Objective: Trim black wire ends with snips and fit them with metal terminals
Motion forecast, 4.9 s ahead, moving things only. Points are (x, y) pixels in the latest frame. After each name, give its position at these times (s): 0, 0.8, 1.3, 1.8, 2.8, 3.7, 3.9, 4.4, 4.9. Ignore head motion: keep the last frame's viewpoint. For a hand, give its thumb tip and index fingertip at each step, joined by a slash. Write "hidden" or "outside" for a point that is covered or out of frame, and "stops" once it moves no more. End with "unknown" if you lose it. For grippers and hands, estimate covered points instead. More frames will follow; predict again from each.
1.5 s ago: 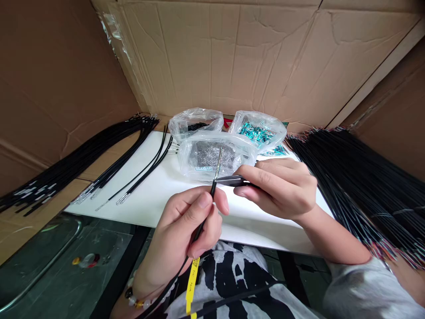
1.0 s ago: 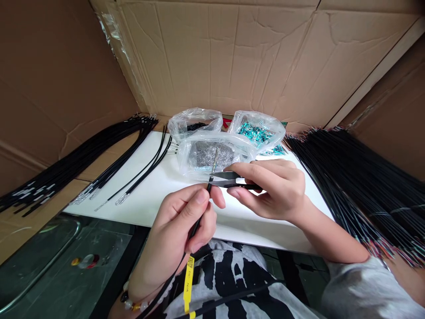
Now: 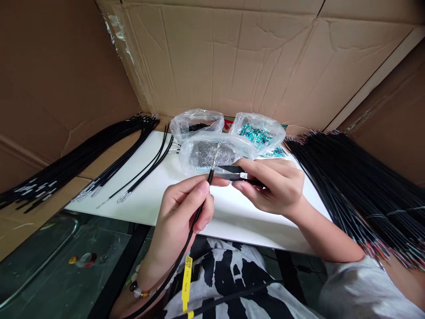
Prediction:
black thread snips: (240, 175) (243, 176) (244, 177) (248, 182) (249, 179) (249, 174) (247, 172) (247, 175) (252, 172)
black wire with stripped end: (184, 248) (175, 269) (178, 265) (182, 251) (179, 239) (188, 239) stops
left hand: (209, 179)/(228, 186) (211, 183)/(227, 190) (219, 189)/(234, 197) (225, 188)/(235, 212) (221, 194)/(221, 209) (214, 173)/(233, 195) (220, 177)/(236, 191) (221, 176)/(223, 202) (217, 178)/(227, 186)
right hand: (234, 180)/(233, 170) (239, 193)/(229, 169) (243, 175)/(240, 184) (240, 187)/(239, 189) (245, 177)/(240, 187) (236, 174)/(242, 182) (235, 171)/(242, 180) (234, 178)/(240, 183) (239, 172)/(248, 181)

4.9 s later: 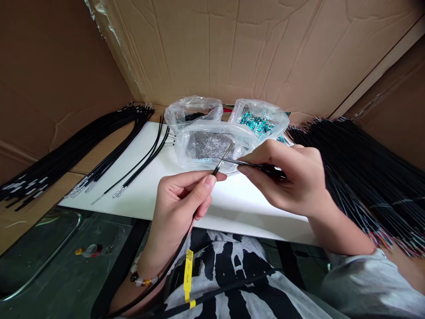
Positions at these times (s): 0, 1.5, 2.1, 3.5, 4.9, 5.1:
black thread snips: (254, 166) (249, 174) (245, 175) (238, 176) (244, 174) (244, 176)
black wire with stripped end: (182, 245) (206, 183) (199, 198) (205, 178) (165, 243) (164, 243)
left hand: (213, 173)/(225, 182) (207, 185)/(210, 180) (206, 180)/(212, 177) (203, 178)/(219, 186) (209, 174)/(213, 208) (210, 174)/(212, 208)
right hand: (239, 166)/(249, 176) (230, 178)/(243, 184) (226, 182)/(240, 189) (227, 177)/(239, 189) stops

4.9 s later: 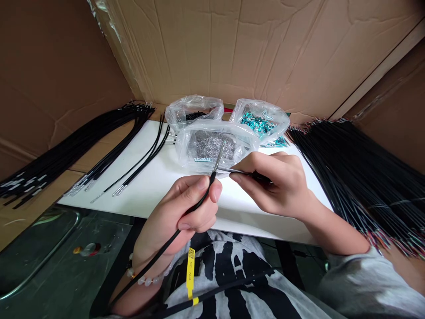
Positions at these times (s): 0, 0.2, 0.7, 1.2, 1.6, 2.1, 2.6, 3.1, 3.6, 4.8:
black thread snips: (247, 174) (247, 176) (247, 167) (247, 170) (245, 173) (249, 173) (246, 177) (248, 177) (248, 168) (244, 162)
black wire with stripped end: (170, 241) (169, 240) (174, 239) (179, 241) (178, 254) (212, 181) (210, 183) (203, 196) (211, 177) (174, 239)
left hand: (212, 173)/(217, 206) (213, 172)/(216, 207) (216, 168)/(222, 198) (220, 171)/(227, 196) (214, 180)/(227, 186) (215, 184)/(220, 182) (213, 181)/(217, 185) (214, 185)/(221, 186) (214, 179)/(217, 180) (208, 170)/(216, 198)
right hand: (231, 175)/(243, 186) (230, 177)/(243, 187) (233, 169)/(243, 179) (232, 177)/(246, 185) (229, 174)/(240, 184) (229, 177)/(241, 185) (230, 178)/(243, 189) (232, 177)/(244, 188) (229, 176)/(244, 186) (237, 173)/(229, 160)

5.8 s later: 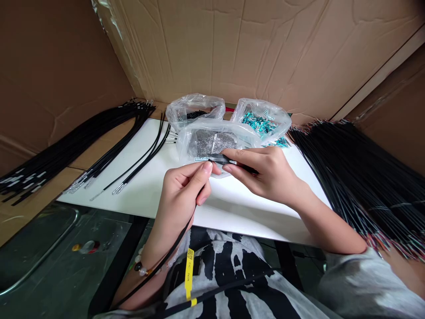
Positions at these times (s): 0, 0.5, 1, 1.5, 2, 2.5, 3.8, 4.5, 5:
black thread snips: (234, 163) (236, 161) (234, 159) (231, 163) (231, 165) (236, 168) (233, 175) (233, 172) (248, 158)
black wire with stripped end: (179, 237) (178, 235) (178, 235) (179, 233) (177, 238) (171, 253) (198, 178) (197, 176) (198, 185)
left hand: (210, 163)/(220, 178) (209, 161)/(218, 174) (203, 163)/(217, 175) (205, 167)/(205, 193) (205, 169)/(203, 201) (200, 176)/(210, 201) (198, 183)/(204, 173) (197, 179)/(207, 172) (208, 181)/(212, 170)
right hand: (225, 168)/(220, 162) (225, 168)/(222, 157) (227, 166)/(222, 158) (226, 169)/(225, 169) (226, 171)/(221, 166) (230, 178)/(223, 163) (227, 182)/(222, 165) (228, 180)/(226, 173) (238, 165)/(236, 155)

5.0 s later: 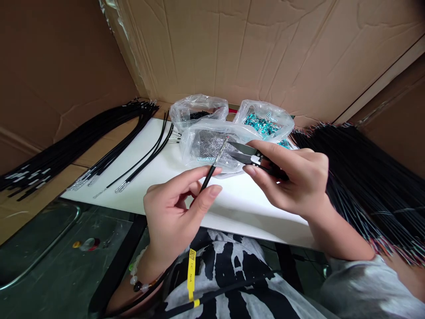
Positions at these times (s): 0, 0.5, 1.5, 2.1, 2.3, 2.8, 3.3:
black thread snips: (255, 158) (245, 175) (246, 175) (245, 175) (248, 174) stops
black wire with stripped end: (205, 184) (183, 241) (175, 262) (171, 270) (171, 269) (171, 270) (175, 257)
left hand: (215, 180)/(219, 169) (210, 172)/(222, 205) (212, 182)/(228, 203) (211, 182)/(228, 195) (207, 180)/(225, 193) (208, 180)/(225, 194) (209, 178)/(230, 201)
right hand: (246, 165)/(243, 155) (238, 182)/(231, 170) (239, 181)/(235, 173) (238, 182)/(234, 174) (241, 181)/(236, 174) stops

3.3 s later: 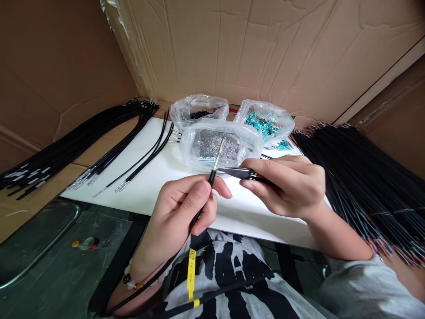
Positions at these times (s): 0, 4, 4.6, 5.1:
black thread snips: (248, 175) hidden (299, 138) (296, 133)
black wire with stripped end: (137, 161) (137, 161) (118, 167) hidden
left hand: (209, 178)/(230, 202) (163, 129)/(157, 126) (163, 138)/(158, 135) (130, 102)/(133, 99)

